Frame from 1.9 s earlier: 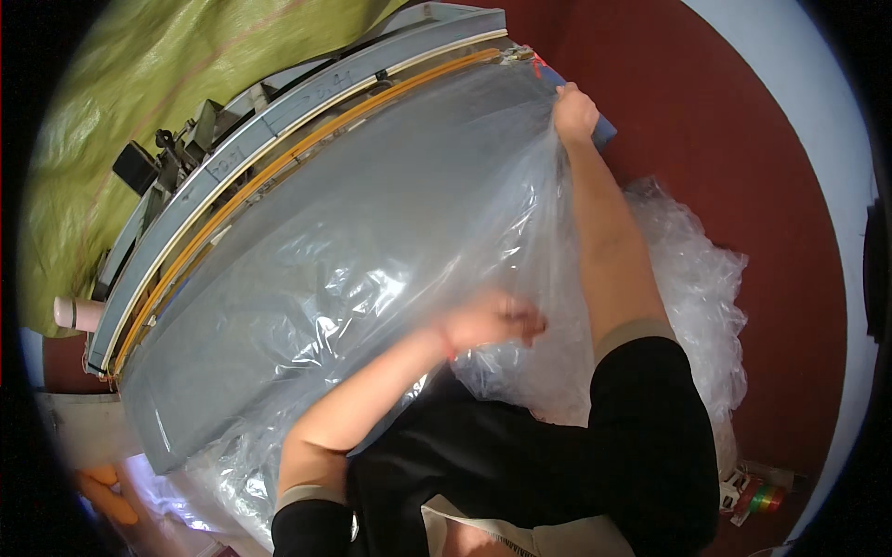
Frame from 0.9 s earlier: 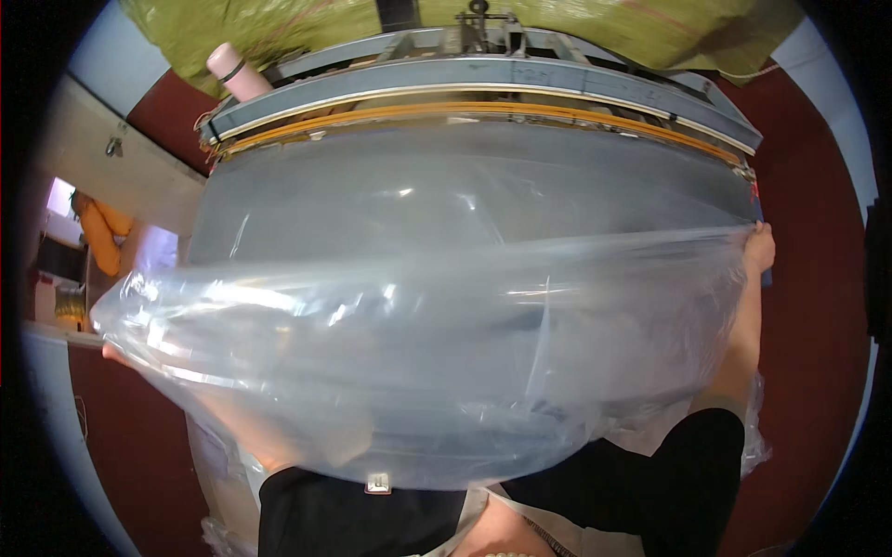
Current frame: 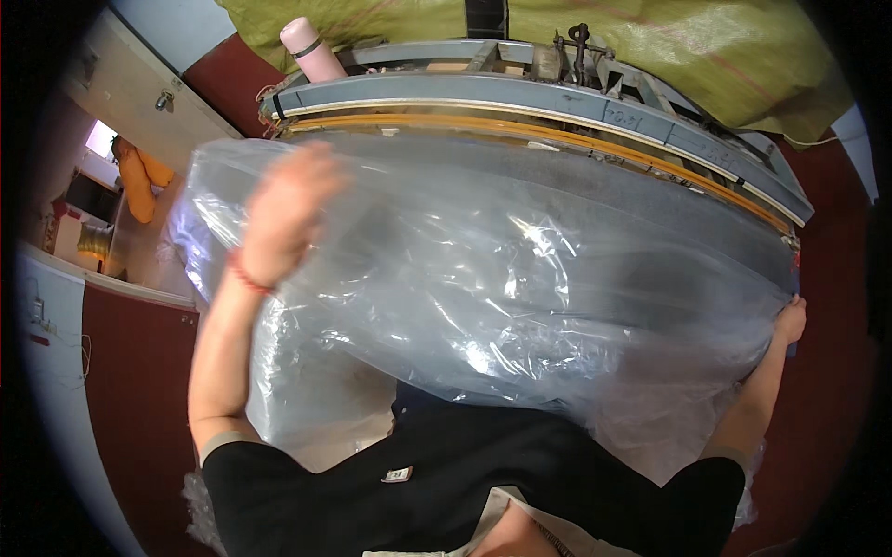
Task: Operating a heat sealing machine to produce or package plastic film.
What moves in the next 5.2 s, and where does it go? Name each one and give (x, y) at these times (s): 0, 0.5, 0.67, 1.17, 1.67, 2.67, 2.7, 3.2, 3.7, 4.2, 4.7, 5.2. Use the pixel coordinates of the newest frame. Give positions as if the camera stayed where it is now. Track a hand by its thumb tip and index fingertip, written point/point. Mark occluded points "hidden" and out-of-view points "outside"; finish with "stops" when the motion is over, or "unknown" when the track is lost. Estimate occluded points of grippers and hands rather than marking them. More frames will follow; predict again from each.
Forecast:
clear plastic film sheet: (488, 285) (488, 282) (490, 286) (518, 301) (566, 286) (552, 266) (549, 267) (478, 275) (541, 286) (552, 301) (544, 289) (551, 291)
left hand: (315, 208)/(337, 174) (371, 214)/(373, 180) (375, 227)/(366, 192) (363, 183)/(358, 181) (306, 141)/(312, 144) (305, 133)/(307, 134) (306, 135)/(307, 135) (256, 193)/(256, 185) (349, 252)/(353, 229) (403, 319)/(405, 307) (397, 156)/(393, 155) (413, 154)/(407, 151)
right hand: (798, 294)/(797, 302) (797, 291)/(796, 297) (796, 290)/(795, 296) (830, 325)/(826, 319) (817, 274)/(815, 271) (790, 222)/(795, 226) (792, 217)/(799, 224) (547, 207)/(556, 213) (765, 283)/(766, 293) (768, 284)/(770, 294) (765, 289)/(767, 297) (778, 303)/(776, 306)

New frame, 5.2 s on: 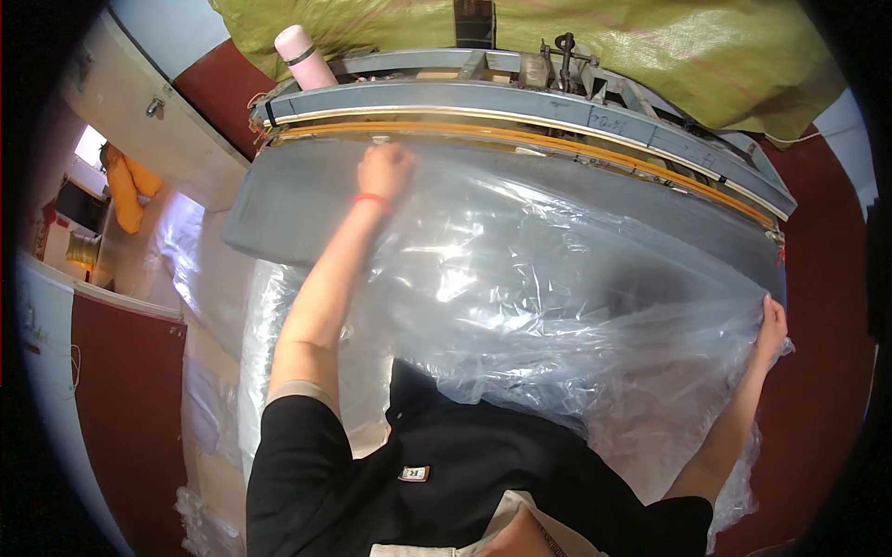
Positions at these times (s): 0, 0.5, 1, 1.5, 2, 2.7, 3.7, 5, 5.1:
clear plastic film sheet: (544, 292) (541, 283) (540, 265) (549, 275) (521, 314) (527, 325) (583, 304) (589, 342) (585, 341)
left hand: (409, 159)/(403, 156) (347, 138)/(349, 144) (348, 126)/(346, 134) (349, 152)/(351, 157) (445, 220)/(438, 213) (257, 291)/(259, 287) (302, 144)/(300, 136) (463, 322)/(460, 312) (442, 310)/(436, 299)
right hand: (768, 300)/(766, 303) (745, 214)/(743, 220) (741, 204)/(740, 211) (751, 246)/(750, 256) (643, 204)/(652, 177) (772, 234)/(769, 231) (776, 284)/(779, 296) stops

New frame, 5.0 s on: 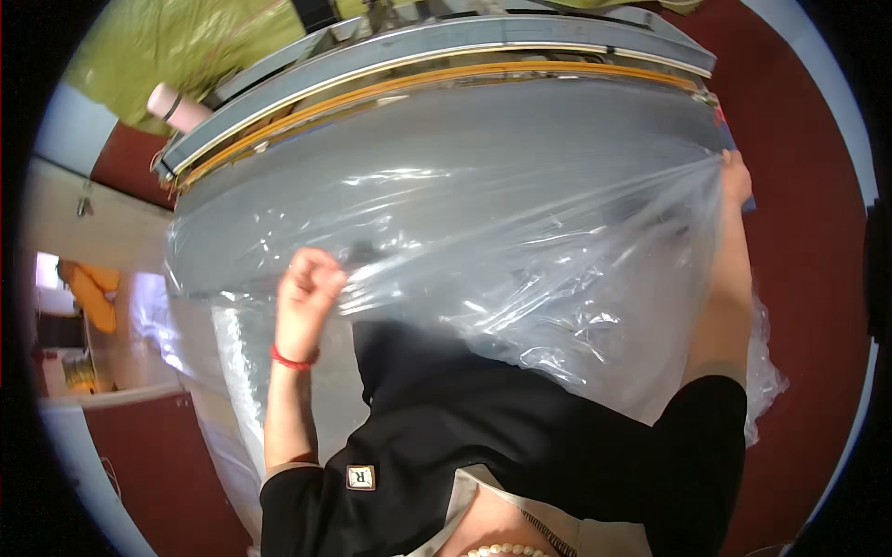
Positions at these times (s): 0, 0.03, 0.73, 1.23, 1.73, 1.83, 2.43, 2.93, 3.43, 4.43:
clear plastic film sheet: (516, 265) (510, 265) (419, 239) (428, 233) (462, 231) (469, 225) (464, 190) (430, 197) (383, 223) (496, 232)
left hand: (360, 288)/(353, 280) (333, 283)/(325, 276) (200, 236)/(195, 219) (265, 211)/(257, 191) (246, 174)/(247, 178) (222, 177)/(229, 187) (210, 166)/(213, 175) (208, 170)/(211, 172) (190, 248)/(190, 251) (316, 292)/(282, 261)
right hand: (725, 150)/(730, 157) (726, 149)/(730, 157) (731, 153)/(734, 161) (743, 158)/(740, 161) (762, 154)/(754, 151) (743, 133)/(741, 135) (678, 82)/(682, 89) (668, 58)/(675, 56) (451, 116)/(460, 122) (695, 144)/(704, 153)

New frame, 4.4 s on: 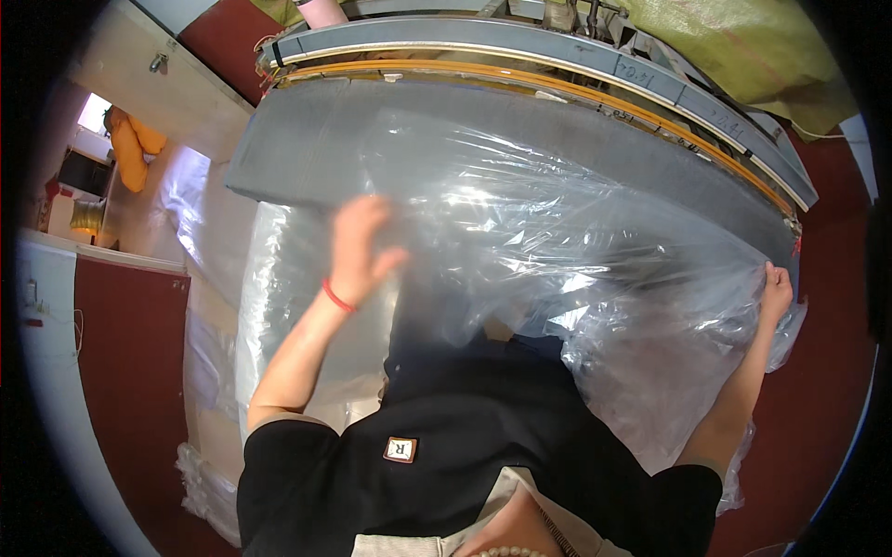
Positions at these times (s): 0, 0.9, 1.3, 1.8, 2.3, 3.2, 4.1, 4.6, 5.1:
clear plastic film sheet: (571, 258) (581, 240) (583, 258) (580, 239) (589, 203) (697, 285) (670, 486) (688, 466) (666, 402)
left hand: (407, 246)/(387, 200) (372, 132)/(369, 120) (413, 159)/(407, 134) (380, 95)/(380, 98) (353, 66)/(352, 75) (340, 183)/(344, 173) (595, 319)/(611, 314) (507, 282)/(516, 276) (368, 273)/(370, 269)
right hand: (772, 264)/(774, 274) (771, 266)/(774, 276) (774, 279)/(775, 289) (782, 259)/(778, 264) (761, 185)/(760, 193) (736, 399)/(735, 397) outside (708, 516)/(707, 526) (644, 415)/(652, 414)

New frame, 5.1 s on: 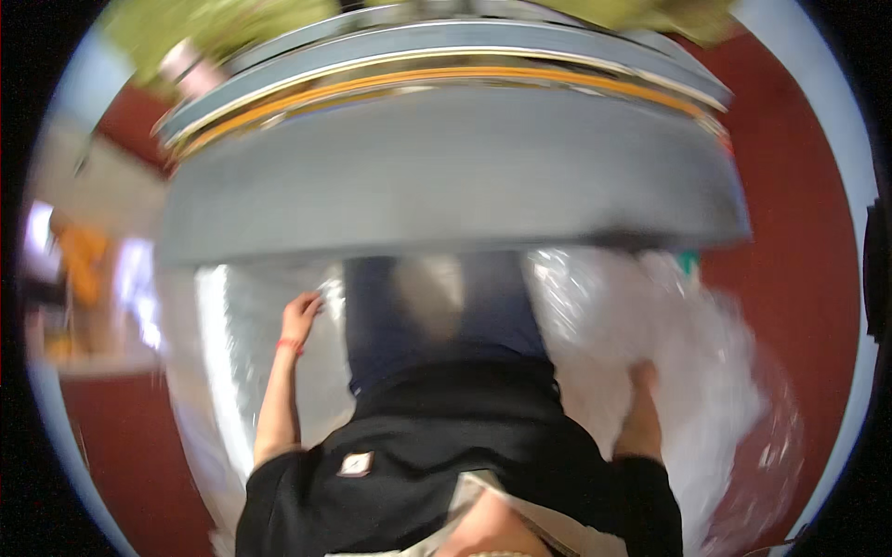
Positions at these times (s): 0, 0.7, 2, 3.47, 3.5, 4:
clear plastic film sheet: (265, 348) (297, 337) (352, 287) (449, 168) (446, 167) (458, 181)
left hand: (318, 300)/(320, 295) (230, 331)/(231, 330) (273, 188)/(277, 188) (254, 152)/(239, 147) (243, 159)/(229, 155) (203, 180)/(190, 175)
right hand: (640, 369)/(648, 366) (757, 195)/(768, 174) (624, 263)/(624, 257) (746, 138)/(749, 138) (722, 120)/(727, 115) (696, 174)/(717, 166)

